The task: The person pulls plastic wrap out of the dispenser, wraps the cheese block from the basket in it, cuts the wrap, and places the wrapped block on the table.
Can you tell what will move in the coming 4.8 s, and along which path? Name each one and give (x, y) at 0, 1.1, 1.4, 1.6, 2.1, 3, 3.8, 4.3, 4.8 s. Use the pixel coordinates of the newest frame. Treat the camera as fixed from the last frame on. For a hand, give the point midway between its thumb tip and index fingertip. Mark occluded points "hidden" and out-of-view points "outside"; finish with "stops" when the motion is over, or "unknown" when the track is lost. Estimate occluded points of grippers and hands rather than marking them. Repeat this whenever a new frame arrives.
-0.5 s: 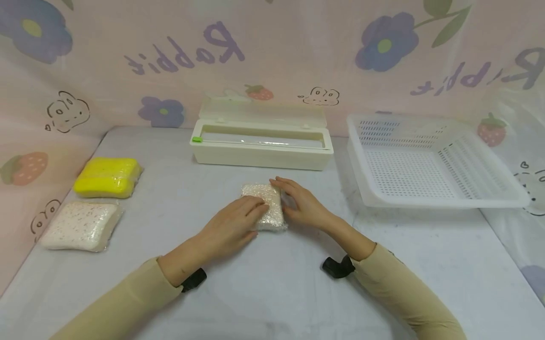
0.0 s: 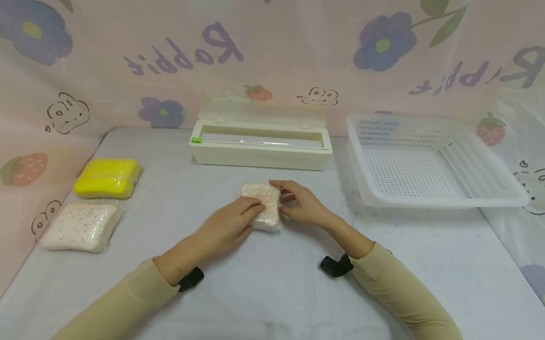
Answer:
white speckled cheese block in plastic wrap: (260, 207) (261, 193) (261, 193) (261, 194) (259, 197) (246, 200) (238, 200) (217, 200) (192, 192)
left hand: (260, 217) (247, 196) (242, 187) (241, 185) (240, 187) (232, 196) (222, 198) (203, 200) (179, 195)
right hand: (277, 196) (277, 186) (278, 185) (280, 183) (277, 189) (265, 200) (256, 199) (238, 201) (211, 194)

